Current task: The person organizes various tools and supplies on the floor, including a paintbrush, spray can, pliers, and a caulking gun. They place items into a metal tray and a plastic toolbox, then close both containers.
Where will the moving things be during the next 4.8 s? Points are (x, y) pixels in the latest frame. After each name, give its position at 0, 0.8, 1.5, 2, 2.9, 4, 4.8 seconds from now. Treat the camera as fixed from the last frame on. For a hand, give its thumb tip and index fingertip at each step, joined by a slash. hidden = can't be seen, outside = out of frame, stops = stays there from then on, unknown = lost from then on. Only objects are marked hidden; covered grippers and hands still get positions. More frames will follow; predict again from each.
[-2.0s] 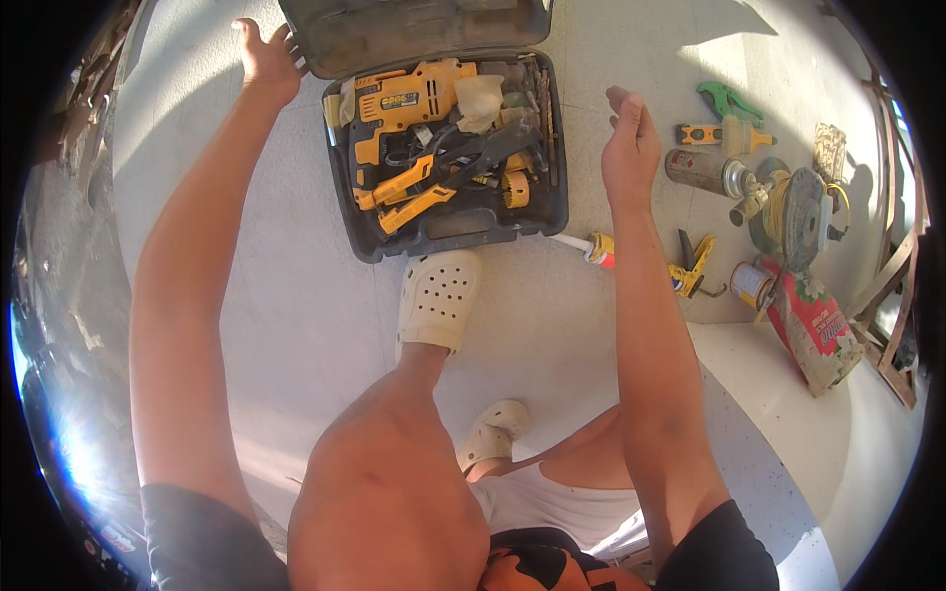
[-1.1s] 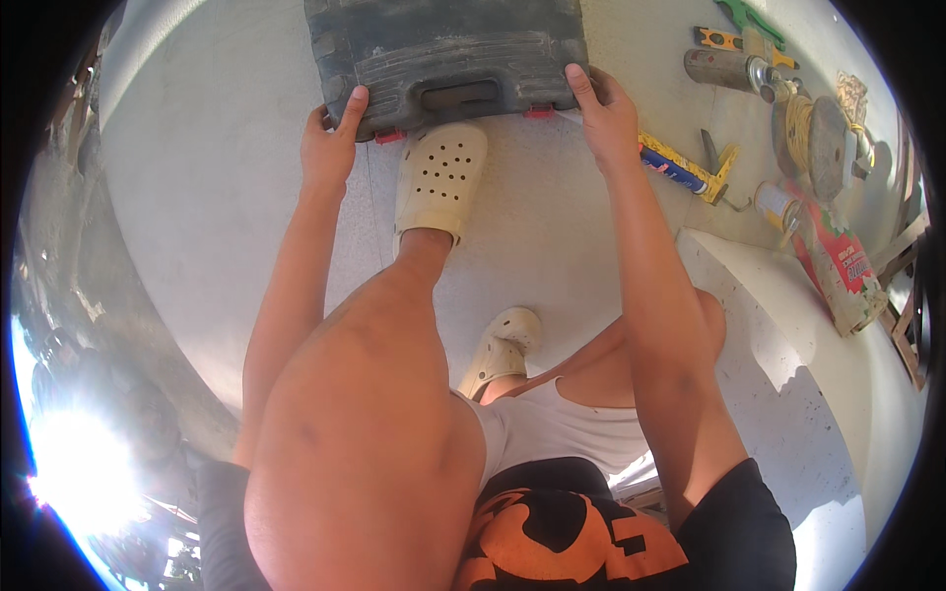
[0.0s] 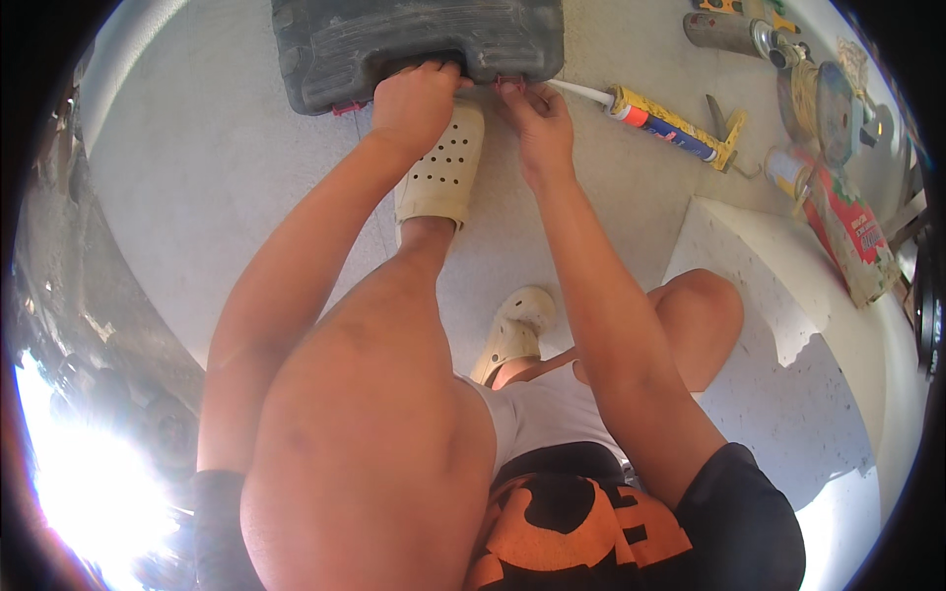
dark gray plastic toolbox: (418, 38) (421, 42) (419, 46) (420, 42) outside outside outside
yellow caulking gun with sealant tube: (674, 130) (674, 130) (674, 130) (674, 130) (676, 129) (676, 214) (733, 311)
left hand: (457, 83)/(447, 84) (462, 83)/(452, 84) (376, 126)/(376, 125) (342, 99)/(357, 94) (436, 98)/(417, 89) (596, 157)/(557, 188) (610, 409)/(578, 355)
right hand: (514, 83)/(515, 81) (525, 86)/(519, 75) (426, 105)/(441, 87) (419, 104)/(420, 80) (644, 138)/(659, 130) (692, 427)/(684, 357) (755, 392)/(716, 452)

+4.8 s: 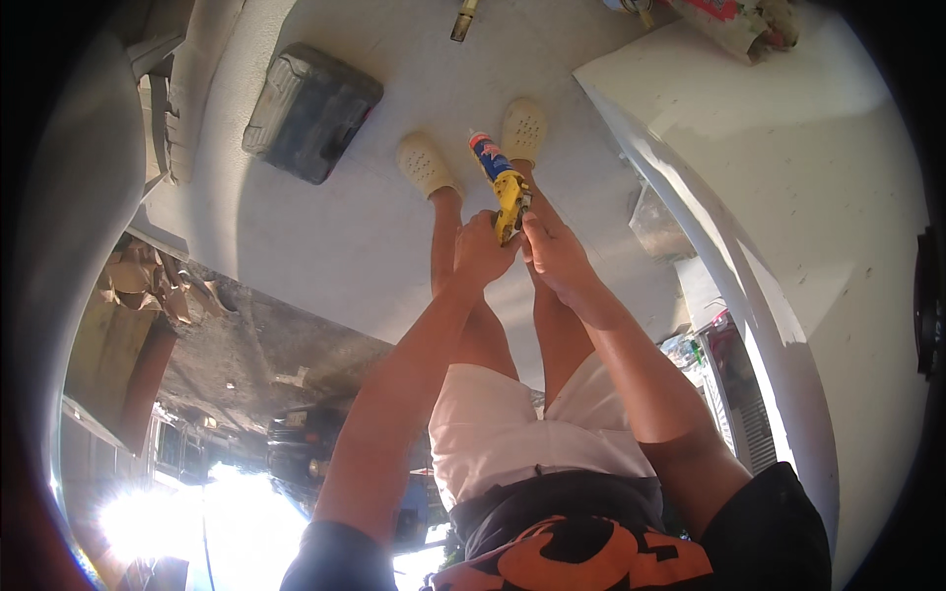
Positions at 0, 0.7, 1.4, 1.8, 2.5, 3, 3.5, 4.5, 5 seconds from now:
yellow caulking gun with sealant tube: (501, 177) (497, 183) (515, 180) (471, 181) (489, 188) (455, 205) (480, 203) (378, 277) (389, 290)
left hand: (517, 239)/(496, 221) (509, 229)/(491, 221) (508, 213)/(490, 209) (477, 200)/(457, 207) (486, 218)/(465, 213) (427, 245)/(423, 242) (454, 250)/(452, 244) (363, 266)/(354, 254) (372, 289)/(358, 270)
right hand: (530, 205)/(526, 240) (517, 228)/(514, 225) (517, 363)/(497, 315) (509, 305)/(501, 267) (422, 408)/(395, 365) (500, 159)/(488, 174) (478, 164)/(465, 173) (375, 239)/(374, 267) (394, 360)/(395, 351)

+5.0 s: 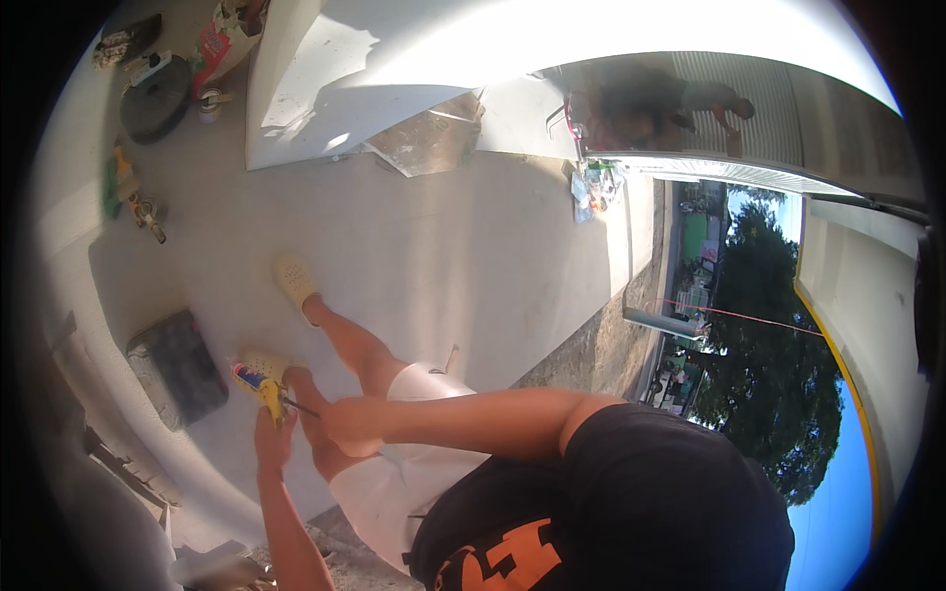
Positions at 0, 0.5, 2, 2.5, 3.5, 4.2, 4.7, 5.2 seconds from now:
yellow caulking gun with sealant tube: (260, 387) (273, 383) (286, 363) (262, 365) (246, 363) (244, 377) (261, 378) (280, 392)
left hand: (290, 410)/(277, 412) (286, 405)/(282, 415) (329, 406)/(306, 406) (262, 406)/(291, 390) (259, 403)/(284, 402) (244, 415)/(284, 402) (276, 391)/(290, 403) (319, 411)/(308, 423)
right hand: (334, 430)/(332, 425) (337, 436)/(326, 417) (283, 370)/(310, 363) (266, 384)/(290, 369) (251, 382)/(276, 364) (240, 382)/(265, 372) (379, 445)/(372, 420) (368, 419)/(373, 416)

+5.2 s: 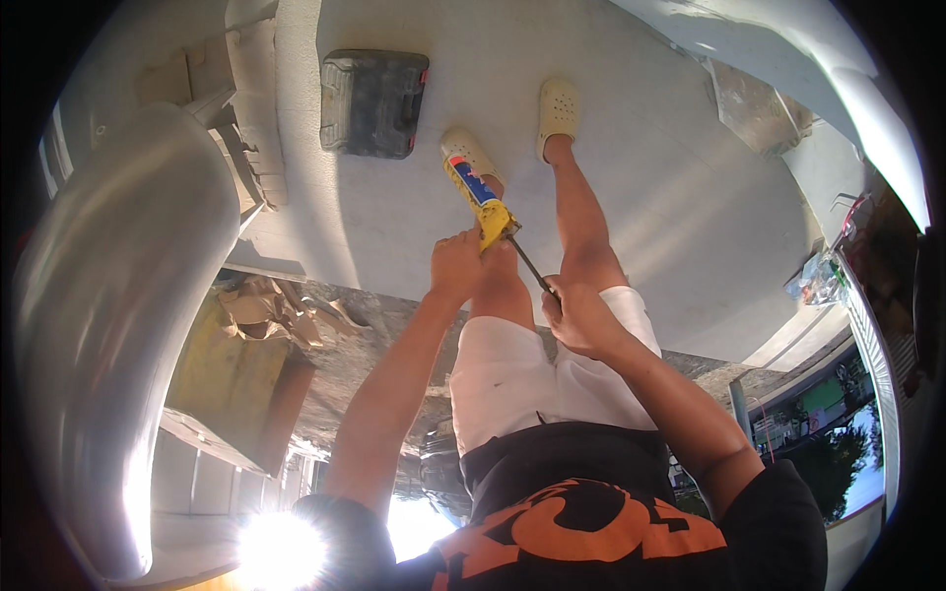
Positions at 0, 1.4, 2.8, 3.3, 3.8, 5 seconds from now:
yellow caulking gun with sealant tube: (480, 199) (483, 196) (461, 203) (446, 188) (418, 160) (524, 160)
left hand: (500, 243)/(477, 242) (498, 223)/(467, 229) (450, 202)/(473, 195) (414, 169)/(457, 174) (367, 164)/(434, 145) (487, 181)/(529, 187)
right hand: (546, 299)/(551, 299) (559, 304)/(565, 292) (596, 392)/(584, 341) (592, 363)/(585, 332) (594, 322)/(586, 314) (454, 120)/(482, 59)

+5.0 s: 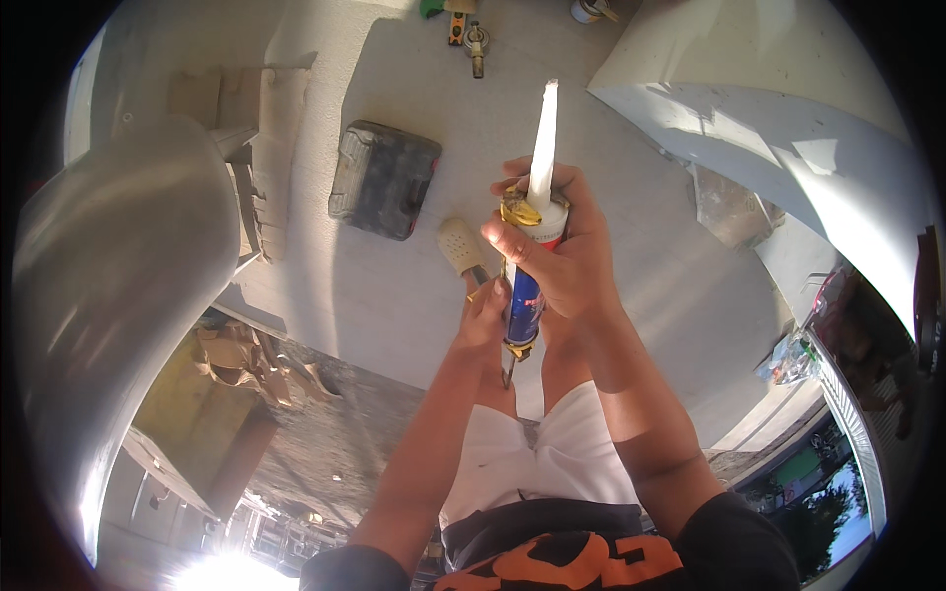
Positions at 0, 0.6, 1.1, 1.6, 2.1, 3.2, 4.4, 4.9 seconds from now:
yellow caulking gun with sealant tube: (528, 266) (541, 299) (524, 316) (523, 296) (641, 269) hidden hidden hidden
left hand: (490, 279)/(523, 287) (501, 272)/(532, 277) (488, 225)/(521, 237) (498, 200)/(529, 214) (535, 233)/(511, 225) (455, 221)/(455, 213) (424, 187)/(421, 192) (407, 170)/(401, 175)
right hand: (485, 230)/(511, 176) (522, 172)/(523, 188) (506, 194)/(515, 223) (523, 238)/(544, 207) (636, 264)/(625, 270) (670, 236)/(673, 242) (478, 20)/(457, 20) (468, 27)/(459, 25)

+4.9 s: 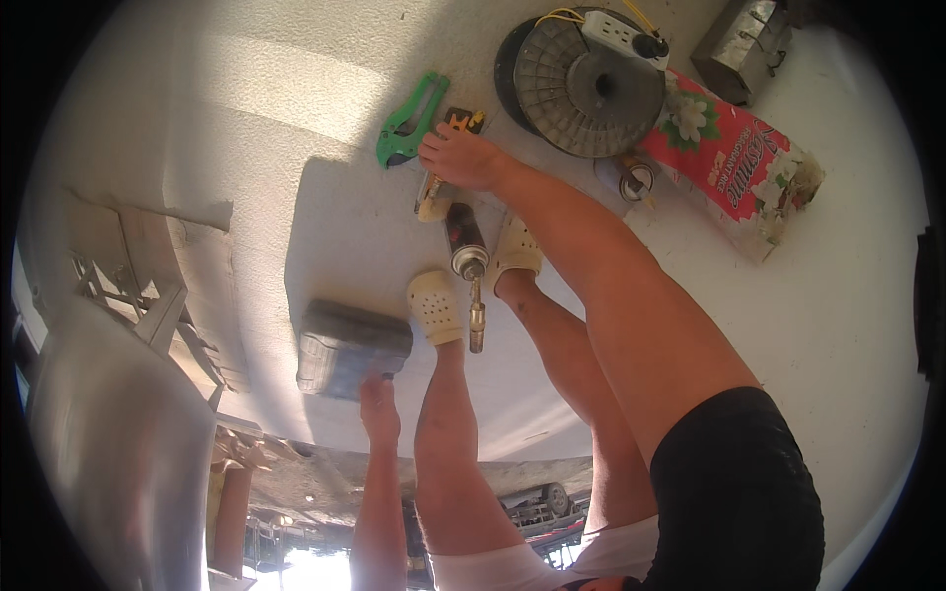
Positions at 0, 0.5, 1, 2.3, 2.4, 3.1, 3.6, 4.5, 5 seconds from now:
bunch of hand tools (paintbrush, yellow level, green cutter): (435, 152) (409, 144) (556, 179) (772, 205) (767, 207) (743, 214) (787, 214) (761, 195) hidden
red and white printed rice sack: (732, 163) (732, 163) (732, 163) (760, 164) (765, 165) (765, 160) (771, 179) (746, 184) (744, 162)
small yellow and white cement can: (630, 176) (630, 176) (630, 176) hidden hidden hidden hidden hidden (806, 236)
left hand: (385, 384)/(375, 375) (353, 436)/(342, 426) (365, 178)/(347, 193) (768, 180)/(753, 186) (774, 177)/(759, 182) (770, 190)/(750, 191) (789, 186)/(769, 185) (772, 136)/(738, 123) (766, 135)/(755, 117)
right hand: (446, 169)/(432, 162) (412, 142)/(402, 130) (548, 221)/(564, 197) (764, 242)/(768, 232) (759, 246)/(764, 234) (730, 206)/(730, 197) (806, 241)/(788, 239) (606, 178)/(607, 215) (792, 257)/(805, 270)

